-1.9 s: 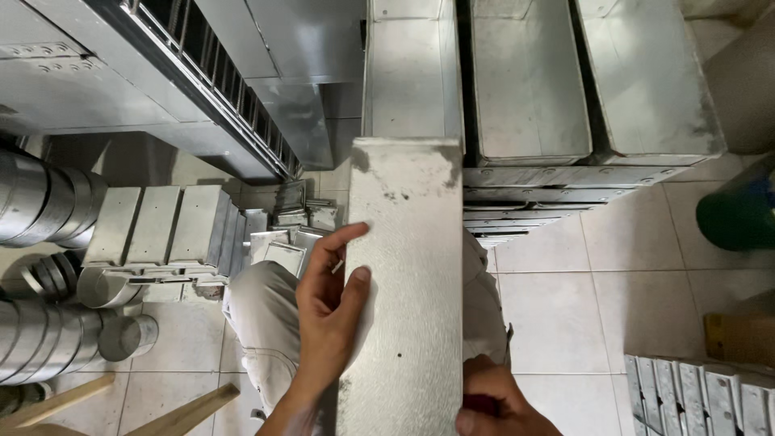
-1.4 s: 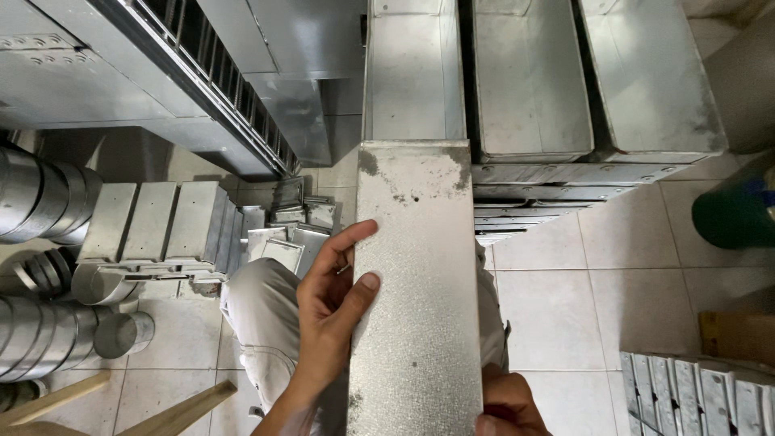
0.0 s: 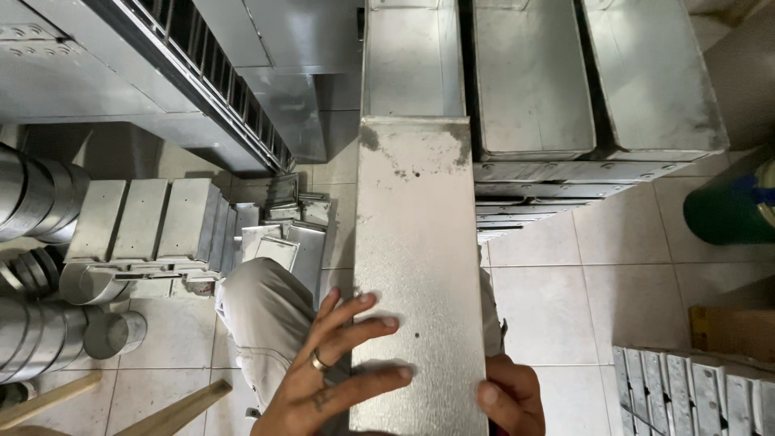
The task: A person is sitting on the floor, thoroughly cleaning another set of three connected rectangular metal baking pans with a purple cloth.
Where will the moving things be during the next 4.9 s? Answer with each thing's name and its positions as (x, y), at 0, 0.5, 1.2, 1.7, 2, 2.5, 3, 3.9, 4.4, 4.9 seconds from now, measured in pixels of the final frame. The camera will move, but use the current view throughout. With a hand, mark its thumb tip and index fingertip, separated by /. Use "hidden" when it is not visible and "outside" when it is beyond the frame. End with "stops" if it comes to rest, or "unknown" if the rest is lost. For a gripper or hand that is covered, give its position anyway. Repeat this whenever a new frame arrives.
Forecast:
flat metal pan lid: (418, 260) (418, 257) (419, 217) (420, 151) (416, 129) (415, 58) (409, 56) (394, 64) stops
flat metal pan lid: (275, 252) (275, 252) (275, 252) (275, 252) (275, 252) (275, 252) (275, 252) (264, 285) (261, 285) (242, 232)
purple cloth: hidden (507, 369) (514, 343) (520, 291) (512, 273) (488, 190) (477, 192) (316, 237) (312, 232) (305, 210)
left hand: (384, 396)/(411, 377) outside/(401, 370) (418, 404)/(407, 322) (420, 320)/(408, 251) (419, 292)/(405, 224) (416, 187)/(407, 130) (411, 168)/(402, 119) (304, 272)/(280, 252) (288, 289)/(256, 264) (261, 236)/(229, 214)
right hand: (486, 393)/(464, 384) (499, 411)/(464, 335) (480, 404)/(498, 307) (475, 323)/(507, 259) (473, 291)/(502, 233) (471, 167)/(505, 133) (467, 165)/(481, 147) (329, 243)/(306, 230) (313, 242)/(304, 233) (298, 198)/(292, 182)

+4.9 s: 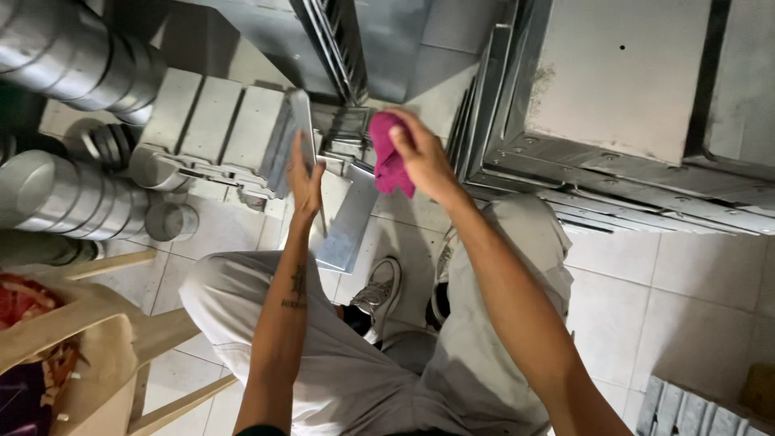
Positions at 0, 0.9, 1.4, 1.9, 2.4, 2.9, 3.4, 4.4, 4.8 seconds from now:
flat metal pan lid: (309, 157) (345, 169) (339, 176) (363, 174) (336, 192) (370, 231) (373, 230) (373, 196) (345, 193)
purple cloth: (389, 153) (353, 204) (341, 212) (453, 221) (355, 260) (369, 135) (365, 136) (387, 174) (395, 264)
left hand: (328, 167)/(299, 135) (303, 174)/(380, 162) (298, 165)/(378, 153) (336, 177)/(351, 173) (339, 178)/(342, 135) (349, 194)/(403, 200) (355, 197)/(408, 195) (346, 187)/(383, 181) (313, 162)/(328, 161)
right hand: (387, 137)/(381, 116) (341, 265)/(331, 230) (349, 254)/(330, 236) (468, 230)/(471, 219) (361, 258)/(356, 218) (366, 182)/(361, 143) (368, 174)/(358, 135) (389, 186)/(394, 148) (398, 245)/(397, 230)

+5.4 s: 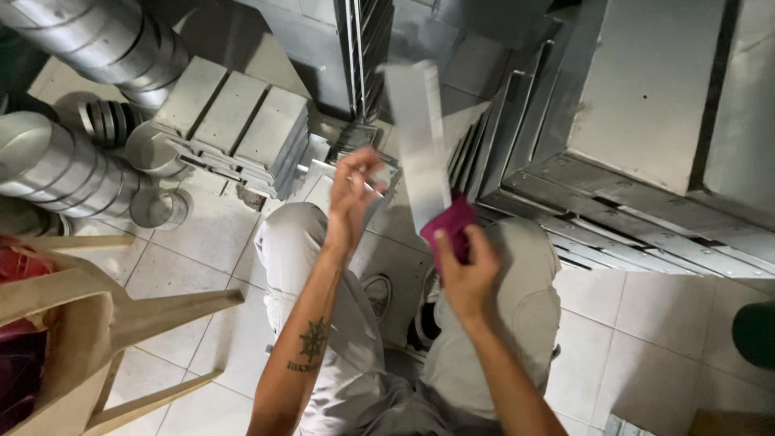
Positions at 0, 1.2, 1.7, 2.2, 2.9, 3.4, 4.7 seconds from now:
flat metal pan lid: (423, 151) (410, 219) (343, 164) (350, 166) (406, 195) (400, 195) (404, 242)
purple cloth: (448, 230) (424, 132) (352, 211) (376, 238) (454, 205) (446, 219) (424, 155)
left hand: (358, 177)/(371, 157) (400, 220)/(434, 227) (306, 168)/(370, 145) (311, 185)/(370, 148) (408, 209)/(400, 200) (405, 202)/(391, 180) (396, 216)/(430, 215)
right hand: (439, 242)/(455, 237) (432, 148)/(414, 143) (362, 260)/(346, 267) (392, 270)/(388, 267) (455, 206)/(449, 194) (443, 216)/(440, 203) (417, 184)/(406, 174)

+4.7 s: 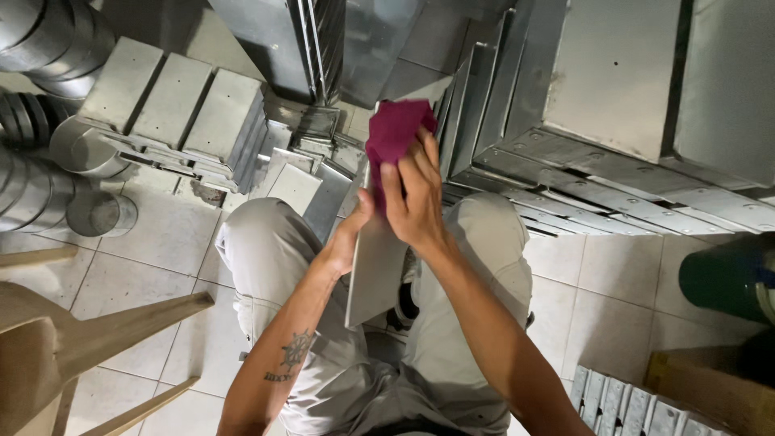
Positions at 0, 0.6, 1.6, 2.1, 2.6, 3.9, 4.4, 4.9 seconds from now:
flat metal pan lid: (380, 230) (383, 223) (331, 174) (360, 179) (375, 226) (375, 213) (372, 194) (366, 176)
purple cloth: (395, 137) (409, 138) (365, 212) (383, 189) (374, 124) (386, 122) (408, 180) (414, 247)
left hand: (369, 204)/(405, 199) (361, 189)/(405, 207) (295, 183)/(338, 151) (346, 191)/(373, 172) (375, 182)/(401, 176) (370, 198)/(399, 194) (365, 187)/(365, 197) (357, 177)/(317, 140)
right hand: (390, 168)/(377, 159) (394, 179)/(383, 157) (366, 238)/(353, 207) (386, 216)/(376, 190) (372, 168)/(357, 151) (385, 164)/(367, 146) (413, 169)/(403, 177) (404, 261)/(408, 252)

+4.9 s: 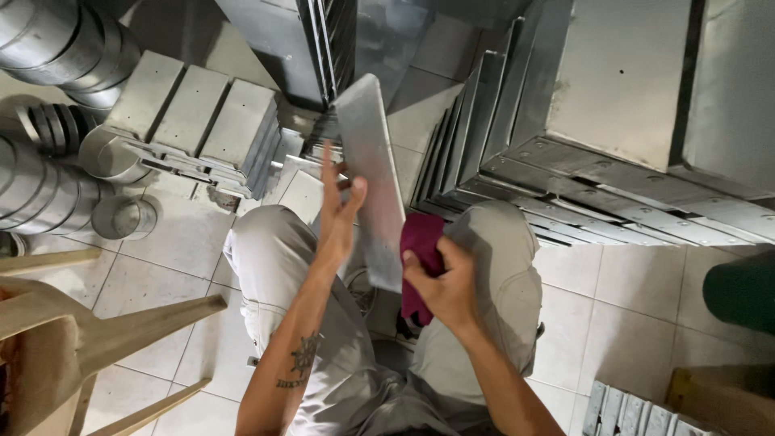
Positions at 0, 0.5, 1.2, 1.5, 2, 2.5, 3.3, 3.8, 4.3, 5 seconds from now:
flat metal pan lid: (374, 184) (391, 224) (311, 169) (258, 176) (294, 182) (474, 236) (679, 327) (716, 323) (741, 313) (728, 320)
purple cloth: (420, 254) (423, 143) (338, 215) (374, 229) (335, 195) (404, 215) stops
left hand: (365, 185)/(327, 148) (377, 198)/(410, 214) (287, 192)/(318, 178) (245, 186)/(277, 163) (303, 181)/(279, 156) (441, 270)/(438, 232) (662, 356)/(672, 287) (702, 359)/(704, 270) outside outside
right hand: (412, 269)/(416, 260) (406, 181)/(405, 145) (352, 257)/(357, 276) (397, 230)/(390, 221) (346, 207)/(341, 195) (506, 337)/(527, 277) (666, 423)/(703, 367) (704, 435)/(756, 360) (752, 428)/outside outside/(698, 410)

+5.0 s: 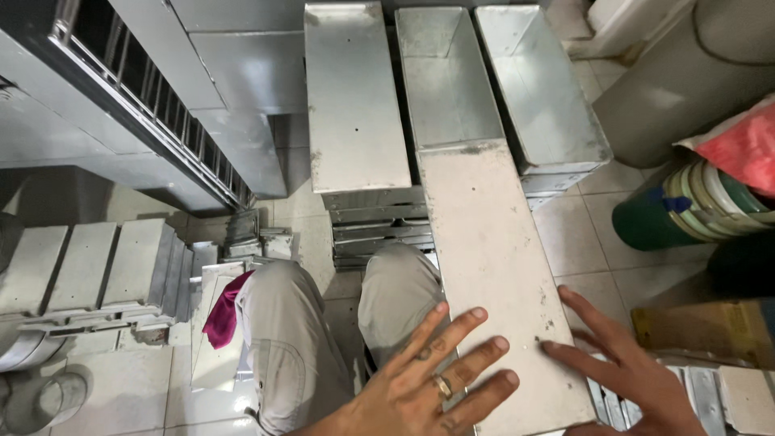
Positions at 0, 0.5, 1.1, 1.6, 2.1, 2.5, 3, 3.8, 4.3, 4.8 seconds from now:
flat metal pan lid: (499, 272) (497, 270) (492, 283) (490, 277) (496, 286) (489, 258) (488, 257) (486, 270) (488, 257) (479, 257)
left hand: outside/(514, 387) outside/(530, 410) (466, 357)/(500, 322) (477, 154)/(464, 168) (484, 164)/(478, 172) (462, 134)/(474, 123) (446, 131)/(467, 124) (473, 150)/(481, 146) (466, 139)/(476, 136) (462, 139)/(455, 134)
right hand: (564, 429)/(538, 351) outside/(554, 364) outside/(561, 379) outside/(520, 348) outside/(523, 362) (543, 404)/(525, 327) (525, 398)/(525, 324) outside/(529, 365) (528, 432)/(527, 339) (513, 427)/(502, 355)

